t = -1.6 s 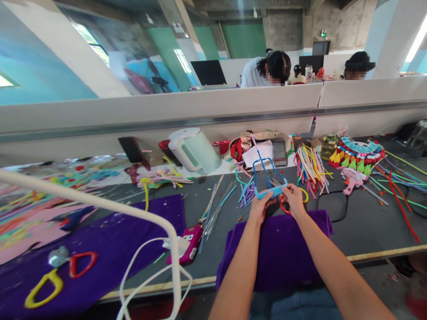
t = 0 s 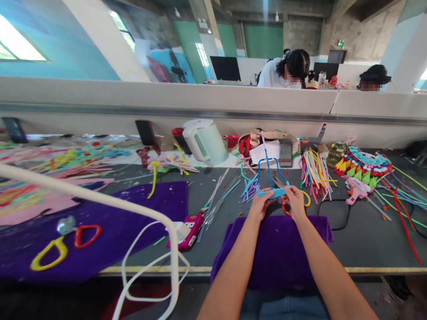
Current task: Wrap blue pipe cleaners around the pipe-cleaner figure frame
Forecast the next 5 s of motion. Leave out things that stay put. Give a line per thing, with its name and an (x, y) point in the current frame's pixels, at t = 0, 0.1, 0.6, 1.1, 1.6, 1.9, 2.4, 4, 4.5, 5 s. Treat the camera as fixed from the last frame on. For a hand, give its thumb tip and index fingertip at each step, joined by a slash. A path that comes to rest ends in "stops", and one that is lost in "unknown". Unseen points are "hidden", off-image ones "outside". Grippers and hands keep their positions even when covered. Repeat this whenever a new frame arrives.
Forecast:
blue pipe-cleaner figure frame: (272, 183) (272, 183) (272, 183) (273, 182) (270, 182) (270, 183) (266, 179) (295, 210) stops
left hand: (274, 192)/(271, 189) (275, 192)/(271, 190) (273, 192)/(272, 189) (268, 186)/(272, 188) (273, 190)/(272, 187) (272, 189)/(271, 187) (267, 186)/(270, 183) unknown
right hand: (286, 188)/(285, 189) (287, 187)/(285, 189) (287, 187)/(287, 189) (288, 186)/(287, 189) (285, 188)/(283, 188) (283, 189)/(283, 189) (288, 186)/(287, 187) (249, 241)/(250, 210) (294, 207)/(284, 211) (329, 166)/(340, 161)

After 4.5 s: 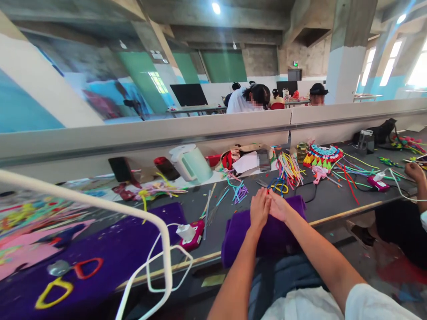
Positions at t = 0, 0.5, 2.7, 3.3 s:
green translucent water bottle: (302, 153) (302, 153) (290, 218) (288, 217)
left hand: (270, 201)/(267, 191) (258, 208)/(248, 196) (297, 230)/(286, 203) unknown
right hand: (270, 190)/(264, 196) (295, 162)/(302, 157) (283, 217)/(278, 195) (283, 213)/(276, 191)

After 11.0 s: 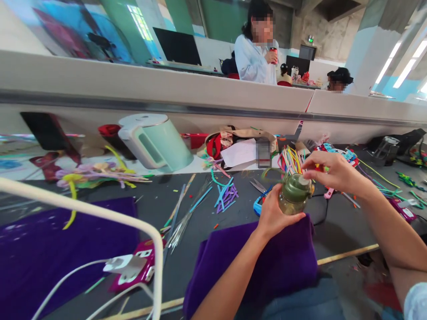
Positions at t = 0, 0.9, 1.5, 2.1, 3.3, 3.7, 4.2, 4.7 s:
blue pipe-cleaner figure frame: (261, 204) (261, 204) (261, 204) (261, 204) (271, 203) (265, 190) (258, 180) (258, 181)
green translucent water bottle: (294, 195) (291, 163) (311, 150) stops
left hand: (303, 214)/(286, 184) (272, 191)/(254, 173) (246, 183)/(242, 179) (240, 182)/(240, 179) (260, 198)/(257, 201) (253, 184)/(251, 188) (254, 183)/(252, 184) (261, 190)/(259, 184)
right hand: (302, 178)/(300, 173) (298, 145)/(299, 144) (311, 137)/(317, 138) (311, 138)/(317, 135) (288, 183)/(288, 178) (287, 178)/(288, 176) (272, 184)/(272, 184) (273, 183)/(274, 183)

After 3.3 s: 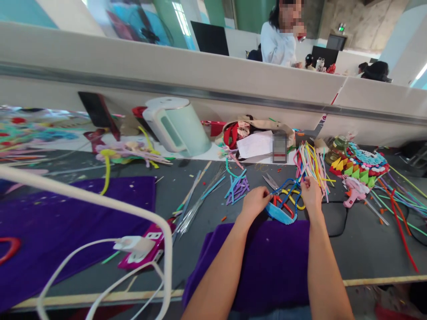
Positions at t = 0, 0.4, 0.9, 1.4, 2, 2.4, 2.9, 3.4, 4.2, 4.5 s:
blue pipe-cleaner figure frame: (284, 204) (278, 189) (273, 176) (273, 177) (275, 177) (277, 177) (271, 175) (255, 164) (259, 164) (259, 164)
left hand: (272, 195)/(269, 198) (266, 180)/(263, 183) (267, 179)/(265, 179) (274, 188)/(272, 180) (274, 188)/(274, 181) (273, 190)/(273, 178) (269, 183)/(269, 178) (256, 176)/(255, 171) stops
right hand: (304, 183)/(304, 178) (304, 178)/(304, 176) (287, 182)/(287, 182) (288, 181)/(288, 181) (289, 181)/(287, 179) (287, 183)/(288, 184) (288, 180)/(287, 180) (308, 181)/(306, 180) (314, 179)/(312, 176) (314, 181)/(312, 179)

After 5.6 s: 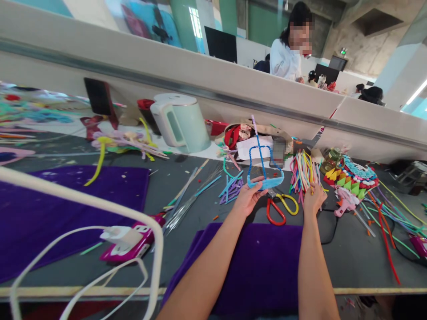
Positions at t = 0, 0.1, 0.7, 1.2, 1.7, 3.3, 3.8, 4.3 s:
blue pipe-cleaner figure frame: (264, 172) (265, 172) (266, 173) (266, 173) (265, 173) (292, 218) (294, 216) (292, 213)
bunch of multicolored pipe cleaners: (306, 172) (306, 172) (305, 173) (306, 176) (306, 176) (304, 180) (307, 173) (309, 170)
left hand: (263, 184)/(262, 178) (263, 184)/(262, 178) (263, 185)/(264, 179) (264, 185)/(264, 179) (264, 185)/(263, 179) (290, 211)/(289, 200) (287, 201)/(285, 188) (319, 157)/(316, 155)
right hand: (311, 189)/(310, 184) (309, 190)/(308, 184) (311, 188)/(310, 185) (334, 190)/(335, 187) (319, 192)/(322, 190) (306, 153)/(305, 154) (313, 138)/(313, 139) (315, 134)/(316, 135)

